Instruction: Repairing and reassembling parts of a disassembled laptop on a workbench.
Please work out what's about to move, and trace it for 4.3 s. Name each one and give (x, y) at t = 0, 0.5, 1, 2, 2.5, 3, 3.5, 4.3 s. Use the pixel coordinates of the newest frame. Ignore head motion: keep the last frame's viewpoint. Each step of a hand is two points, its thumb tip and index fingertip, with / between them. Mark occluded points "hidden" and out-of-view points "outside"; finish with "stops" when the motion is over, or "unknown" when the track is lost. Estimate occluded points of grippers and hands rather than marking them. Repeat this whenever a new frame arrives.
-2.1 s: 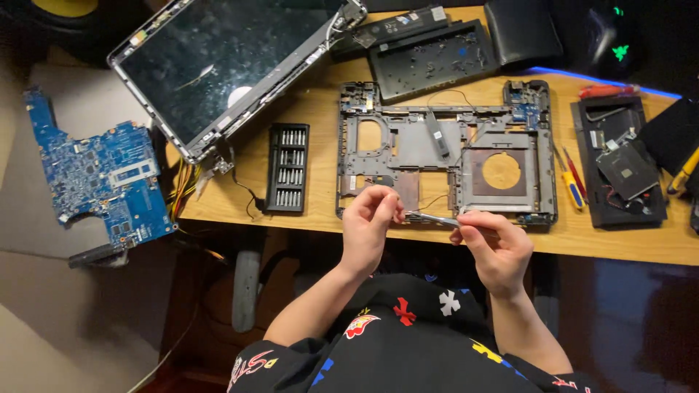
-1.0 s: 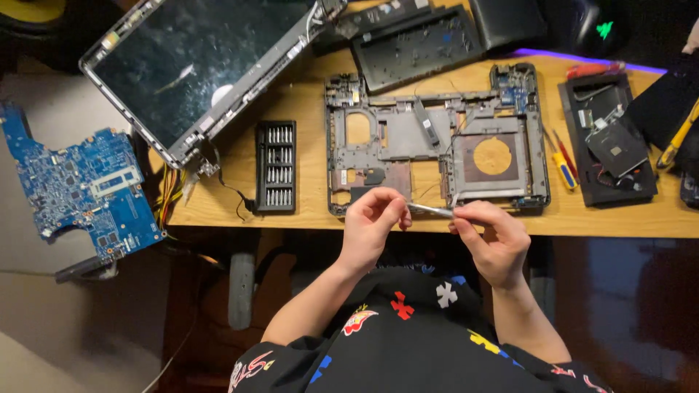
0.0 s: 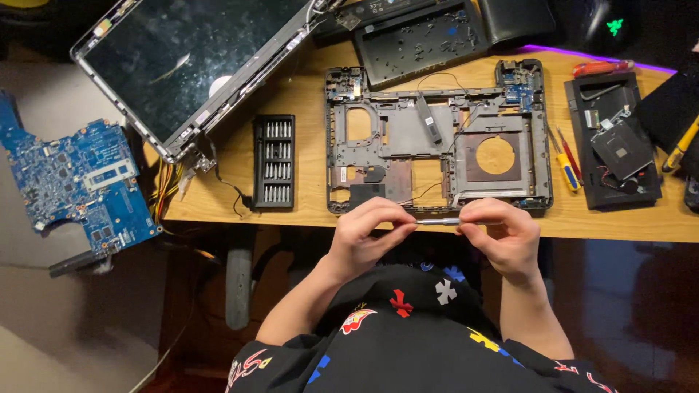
silver precision screwdriver: (439, 222) (450, 210) (448, 196) (346, 195) (345, 196) hidden hidden hidden
left hand: (412, 227)/(408, 217) (415, 219)/(414, 206) (413, 234)/(407, 213) (378, 229)/(358, 197) (379, 229)/(361, 199) (382, 231)/(366, 206) (385, 228)/(369, 226) (384, 232)/(369, 238)
right hand: (464, 226)/(467, 217) (465, 214)/(465, 205) (461, 198)/(465, 189) (358, 200)/(357, 190) (355, 203)/(357, 192) (345, 206)/(356, 194) (345, 205)/(355, 193) (355, 202)/(356, 192)

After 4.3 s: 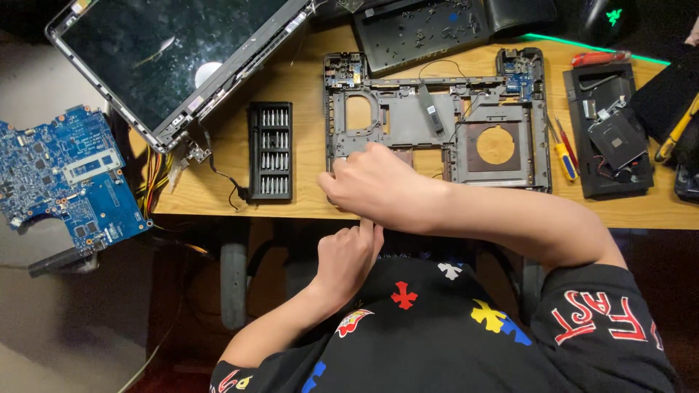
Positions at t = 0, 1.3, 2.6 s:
left hand: (378, 225)/(364, 231) (376, 231)/(364, 242) (385, 189)/(383, 162)
right hand: (351, 195)/(353, 184) (357, 206)/(358, 200) (525, 185)/(520, 178)

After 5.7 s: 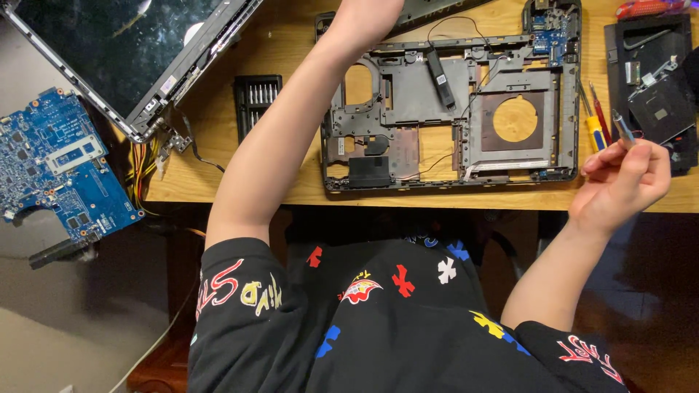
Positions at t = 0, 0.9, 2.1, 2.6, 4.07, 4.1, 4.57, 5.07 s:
silver precision screwdriver: (625, 131) (571, 162) (497, 175) (496, 173) (513, 181) (514, 180) (537, 178) (535, 157)
left hand: outside/(389, 17) (517, 105)/(520, 129) (440, 136)/(446, 151) (438, 137)/(447, 148) (462, 198)/(467, 160) (461, 198)/(467, 159) (457, 193)/(462, 176) (450, 176)/(453, 160)
right hand: (643, 149)/(624, 157) (579, 174)/(596, 168) (506, 179)/(527, 174) (503, 179)/(524, 174) (535, 186)/(540, 177) (544, 187)/(551, 176) (560, 181)/(567, 172) (553, 157)/(556, 156)

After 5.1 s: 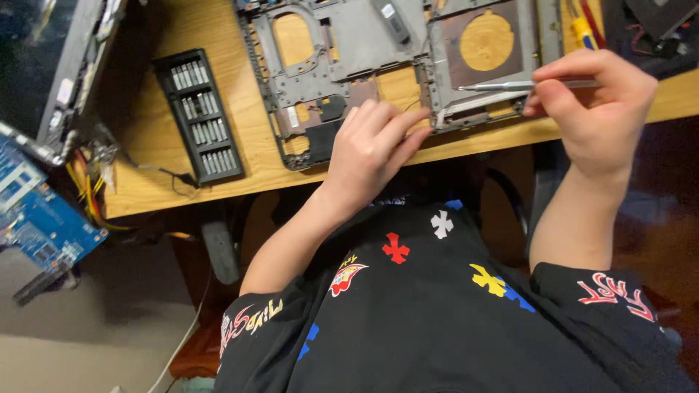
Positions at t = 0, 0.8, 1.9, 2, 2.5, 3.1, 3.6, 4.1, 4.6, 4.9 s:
silver precision screwdriver: (522, 85) (505, 65) (559, 38) (570, 29) (605, 35) (635, 51) (515, 54) (518, 18) (521, 97) (526, 96)
long black speaker module with wire: (391, 17) (391, 17) (391, 17) (391, 9) outside (406, 0) (455, 71) (493, 86) (492, 47) (490, 65)
left hand: (423, 131)/(422, 112) (362, 50)/(358, 42) outside outside/(366, 4) outside (439, 10)/outside (454, 82)/(440, 56) (473, 101)/(484, 63) (463, 46)/(479, 21) (472, 45)/(484, 26)
right hand: (544, 81)/(547, 79) (518, 65)/(520, 61) (576, 32)/(592, 22) (584, 35)/(605, 17) (619, 46)/(629, 43) (635, 54)/(594, 66) (472, 74)/(474, 40) (508, 44)/(460, 37) (479, 66)/(483, 41) (493, 71)/(499, 46)

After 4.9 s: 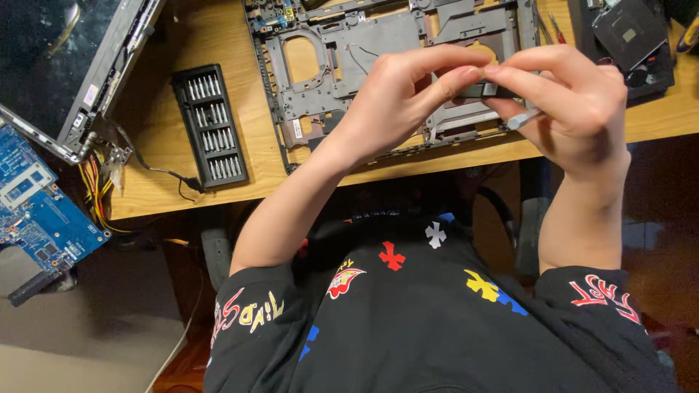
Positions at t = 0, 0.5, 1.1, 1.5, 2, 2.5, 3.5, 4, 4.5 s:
silver precision screwdriver: (521, 118) (532, 123) (509, 150) (504, 152) (518, 143) (509, 146) (515, 153) (518, 152) (524, 149)
long black speaker module with wire: (488, 90) (500, 112) (482, 131) (483, 130) (482, 128) (488, 123) (490, 136) stops
left hand: (473, 72)/(483, 56) (401, 93)/(431, 55) (406, 99)/(407, 89) (409, 112)/(435, 79) (407, 132)/(430, 106) (454, 161)/(476, 125) (467, 158)/(478, 133) stops
right hand: (491, 95)/(496, 73) (507, 120)/(502, 95) (514, 146)/(488, 129) (520, 147)/(483, 130) (523, 136)/(496, 121) (519, 143)/(500, 119) (518, 149)/(500, 129) (520, 148)/(503, 126) (524, 143)/(510, 121)

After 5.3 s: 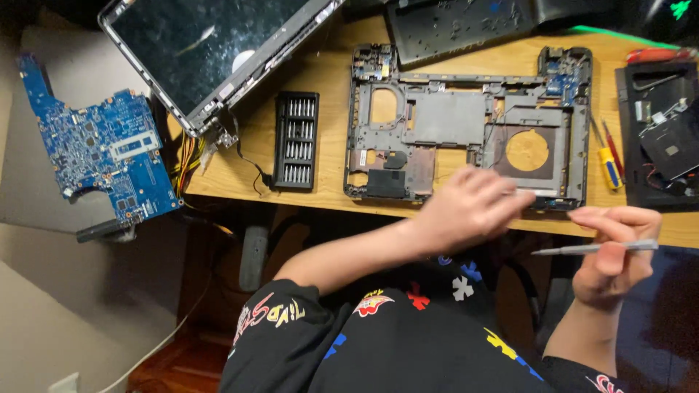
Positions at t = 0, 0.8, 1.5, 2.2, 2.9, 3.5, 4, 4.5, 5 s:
silver precision screwdriver: (598, 248) (588, 195) (614, 200) (548, 203) (542, 208) (538, 209) (534, 207) (531, 208) (530, 211)
left hand: (508, 217)/(526, 194) (416, 36)/(413, 25) (474, 51)/(486, 65) (484, 185)/(492, 184) (476, 184)/(480, 183) (467, 185)/(471, 184) (470, 179)/(473, 178) stops
right hand: (615, 257)/(584, 221) (594, 203)/(608, 202) (630, 211)/(623, 211) (557, 209)/(564, 202) (553, 213)/(559, 208) (550, 215)/(557, 210) (541, 214)/(548, 208) (533, 216)/(544, 211) (537, 216)/(534, 206)

